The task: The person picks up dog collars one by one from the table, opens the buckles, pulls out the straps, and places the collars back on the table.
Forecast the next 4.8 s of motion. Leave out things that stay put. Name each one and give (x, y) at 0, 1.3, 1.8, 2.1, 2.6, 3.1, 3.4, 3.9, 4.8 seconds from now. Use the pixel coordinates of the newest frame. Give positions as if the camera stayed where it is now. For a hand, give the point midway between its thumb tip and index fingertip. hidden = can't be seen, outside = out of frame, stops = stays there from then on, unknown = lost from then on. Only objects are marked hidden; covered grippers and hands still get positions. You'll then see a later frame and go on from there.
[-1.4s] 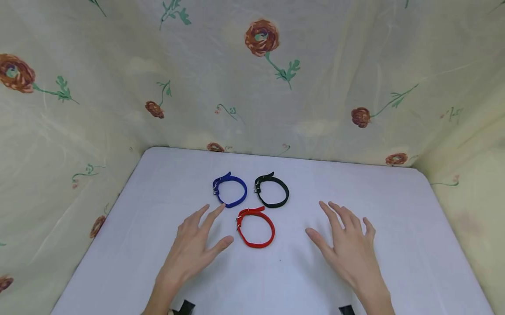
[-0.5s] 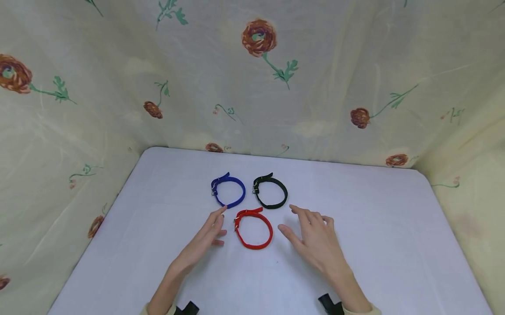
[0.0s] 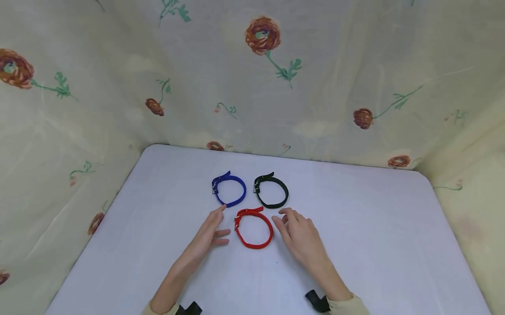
red dog collar: (254, 229) (255, 232) (258, 236) (257, 238) (259, 241) (260, 241) (263, 247) (264, 250) (269, 249)
left hand: (237, 205) (244, 212) (248, 217) (248, 218) (255, 222) (261, 228) (268, 235) stops
right hand: (285, 213) (278, 223) (281, 225) (280, 230) (282, 234) (281, 232) (273, 235) (268, 236) (274, 233)

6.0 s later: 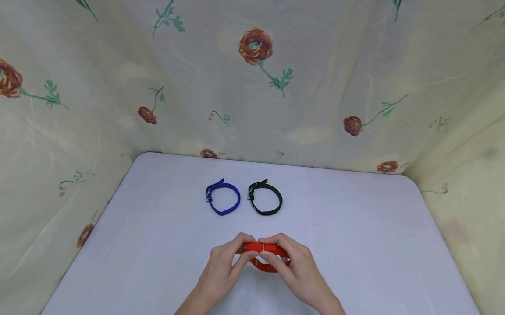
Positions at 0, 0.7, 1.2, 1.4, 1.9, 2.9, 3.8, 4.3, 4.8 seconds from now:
red dog collar: (264, 255) (265, 254) (264, 255) (263, 256) (263, 255) (259, 255) (254, 257) stops

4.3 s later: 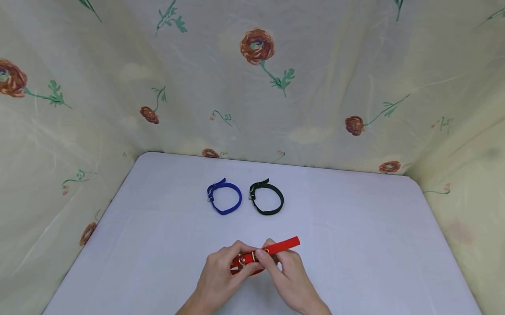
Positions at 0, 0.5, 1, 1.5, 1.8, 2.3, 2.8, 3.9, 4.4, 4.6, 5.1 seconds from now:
red dog collar: (254, 259) (254, 259) (254, 259) (253, 261) (252, 263) (253, 264) (256, 268) (256, 272) (256, 271) (258, 270) (259, 267)
left hand: (269, 251) (270, 249) (272, 245) (269, 243) (266, 238) (265, 238) (267, 243) (264, 239) (262, 237) (265, 240) (262, 244)

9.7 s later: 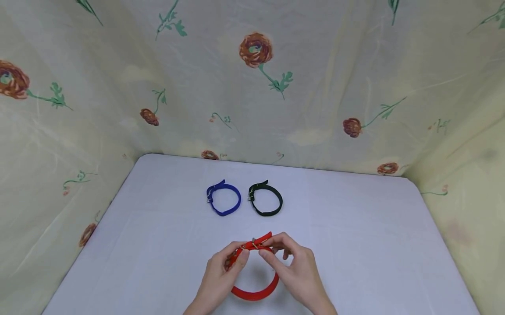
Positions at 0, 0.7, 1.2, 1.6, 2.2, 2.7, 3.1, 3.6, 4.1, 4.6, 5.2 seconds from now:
red dog collar: (254, 270) (255, 272) (254, 274) (255, 273) (252, 276) (254, 276) (253, 284) (256, 293) (259, 269) (265, 251) (265, 240)
left hand: (262, 241) (264, 242) (261, 245) (261, 245) (258, 247) (261, 246) (252, 245) (233, 233) (217, 223) (208, 215) (204, 214)
right hand: (270, 240) (270, 244) (269, 244) (268, 246) (269, 245) (269, 246) (276, 239) (285, 233) (310, 215) (333, 204) (349, 204)

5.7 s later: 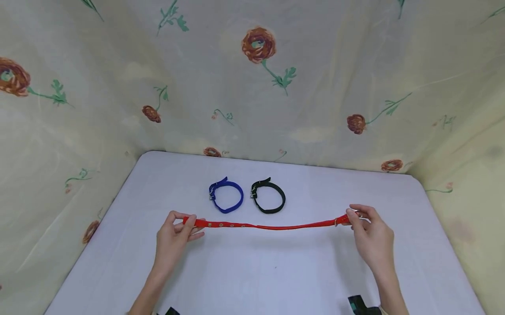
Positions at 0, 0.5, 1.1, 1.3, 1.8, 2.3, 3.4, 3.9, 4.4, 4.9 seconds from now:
left hand: (208, 213) (211, 214) (214, 215) (215, 216) (215, 218) (213, 217) (258, 193) (262, 192) (265, 193) (263, 196)
right hand: (351, 204) (345, 208) (337, 217) (337, 219) (339, 222) (340, 221) (305, 194) (291, 193) (290, 195) (293, 198)

